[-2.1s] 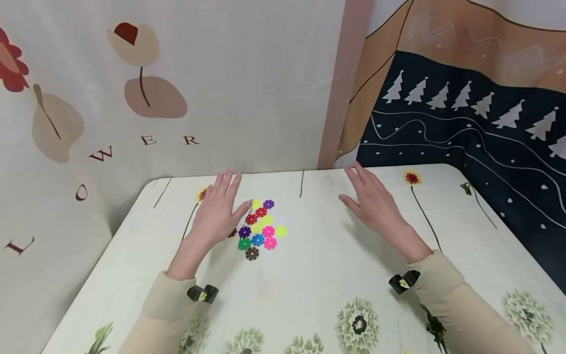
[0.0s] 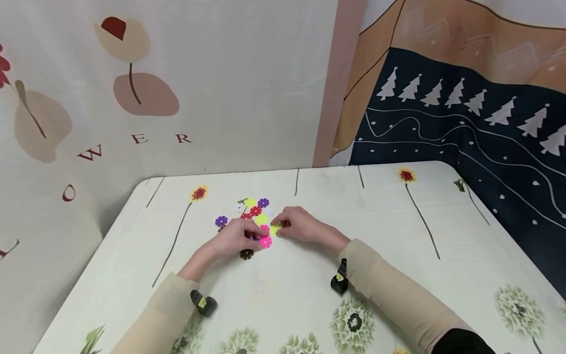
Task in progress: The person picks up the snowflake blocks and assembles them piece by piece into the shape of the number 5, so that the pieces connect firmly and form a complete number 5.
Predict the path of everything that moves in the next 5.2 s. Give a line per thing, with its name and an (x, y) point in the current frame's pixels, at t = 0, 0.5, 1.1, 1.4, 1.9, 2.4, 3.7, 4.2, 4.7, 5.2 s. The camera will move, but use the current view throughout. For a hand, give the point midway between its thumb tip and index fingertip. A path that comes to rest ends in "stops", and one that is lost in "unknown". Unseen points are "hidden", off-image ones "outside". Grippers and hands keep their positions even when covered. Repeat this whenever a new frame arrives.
yellow snowflake block: (274, 230) (279, 228) (291, 221) (294, 212) (301, 202) (306, 200) (308, 202) (310, 203) (309, 200) (314, 197)
pink snowflake block: (265, 242) (264, 241) (263, 241) (268, 226) (284, 207) (295, 204) (300, 203) stops
left hand: (257, 243) (256, 243) (255, 240) (259, 227) (275, 208) (285, 204) (292, 204) stops
right hand: (266, 231) (272, 227) (285, 219) (289, 210) (295, 198) (301, 196) stops

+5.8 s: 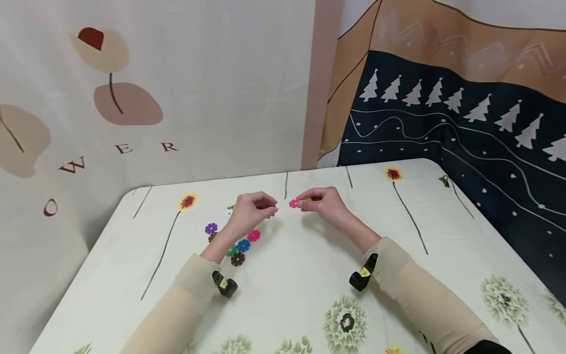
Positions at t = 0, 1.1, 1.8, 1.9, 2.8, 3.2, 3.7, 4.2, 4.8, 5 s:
white snowflake block: hidden (268, 220) (268, 222) (270, 215) (280, 208) (281, 209) (281, 210) (281, 213) (284, 209) (284, 208)
left hand: (270, 208) (262, 222) (262, 216) (263, 213) (271, 204) (272, 204) (271, 205) (271, 209) (273, 204) (273, 203)
right hand: (289, 201) (296, 201) (296, 201) (296, 201) (287, 205) (285, 206) (283, 208) (284, 212) (287, 207) (287, 206)

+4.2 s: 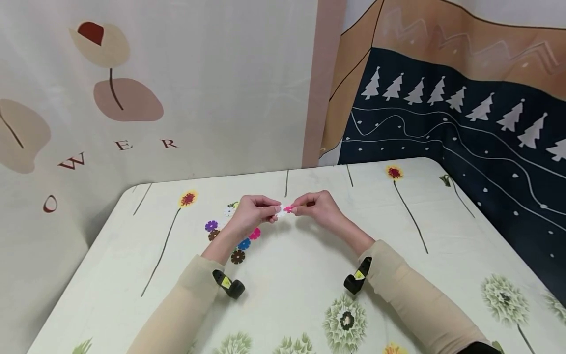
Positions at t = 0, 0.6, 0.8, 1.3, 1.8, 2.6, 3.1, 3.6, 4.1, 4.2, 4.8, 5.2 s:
pink snowflake block: (289, 209) (292, 204) (292, 203) (296, 203) stops
white snowflake block: (281, 211) (284, 207) (284, 206) (286, 206) stops
white snowflake block: hidden hidden hidden hidden hidden (260, 211) (259, 211) (258, 211) (270, 205) (273, 204) (280, 204) (281, 204)
left hand: (271, 206) (273, 202) (273, 201) (274, 201) (265, 196) (253, 211) (251, 210) (247, 210) (260, 205) (264, 204) (268, 204) (269, 205)

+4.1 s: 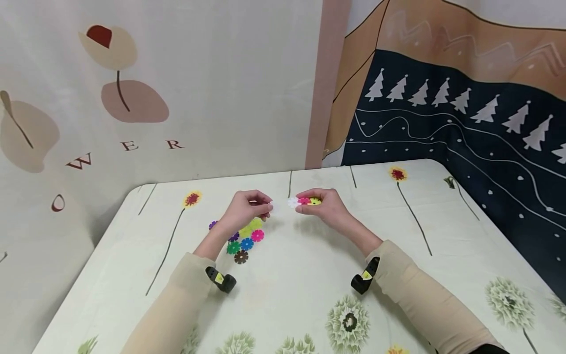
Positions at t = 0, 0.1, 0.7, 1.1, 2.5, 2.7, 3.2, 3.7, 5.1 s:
white snowflake block: (273, 206) (277, 204) (283, 204) (284, 204) (288, 206) (290, 208) (290, 209) (293, 208) (295, 209)
left hand: (264, 205) (267, 205) (272, 205) (273, 206) (277, 208) (279, 210) (276, 208) (250, 201) (249, 206)

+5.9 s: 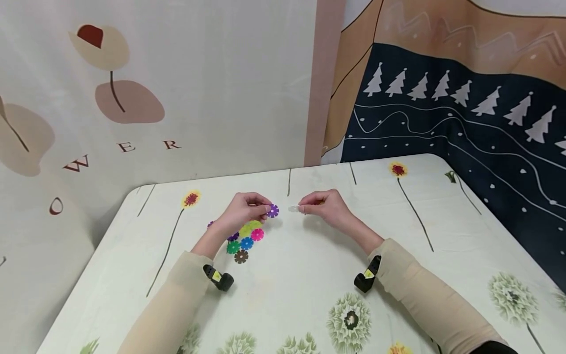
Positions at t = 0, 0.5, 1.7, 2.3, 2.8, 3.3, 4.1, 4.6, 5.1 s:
purple snowflake block: (273, 210) (280, 212) (286, 217) (286, 217) (285, 217) (286, 214) (289, 208) stops
left hand: (262, 207) (270, 209) (278, 214) (278, 214) (278, 214) (278, 211) (276, 207) stops

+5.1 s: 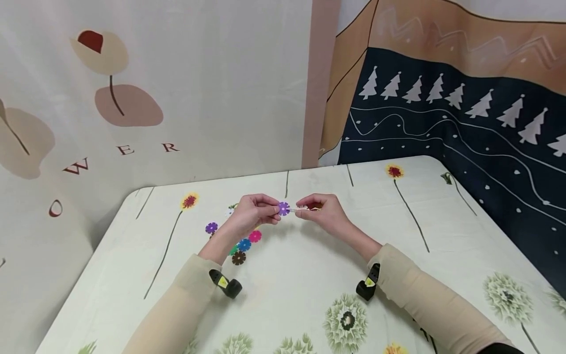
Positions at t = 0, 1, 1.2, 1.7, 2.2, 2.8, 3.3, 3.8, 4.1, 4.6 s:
pink snowflake block: (314, 208) (304, 241) (305, 238) (306, 236) (307, 235) (307, 231) (307, 232) stops
white snowflake block: (302, 208) (299, 233) (301, 231) (303, 227) (305, 226) (306, 222) (306, 223) (307, 224) (304, 225) (302, 224)
white snowflake block: (294, 208) (294, 225) (295, 223) (299, 218) (302, 217) (303, 213) (304, 214) (305, 214) (302, 215) (300, 216)
purple snowflake block: (283, 208) (287, 216) (290, 214) (295, 209) (299, 206) (301, 203) (301, 204) (303, 204) (301, 205) (297, 206)
pink snowflake block: (255, 236) (255, 236) (255, 236) (255, 236) (255, 236) (252, 236) (260, 229) (279, 213) (284, 208) (286, 208)
left hand: (271, 206) (276, 212) (269, 209) (244, 209) (249, 237) (248, 238) (251, 226) (267, 213) (273, 210) (275, 210)
right hand: (288, 209) (283, 212) (285, 211) (292, 207) (296, 205) (297, 202) (298, 203) (300, 203) (298, 203) (294, 204)

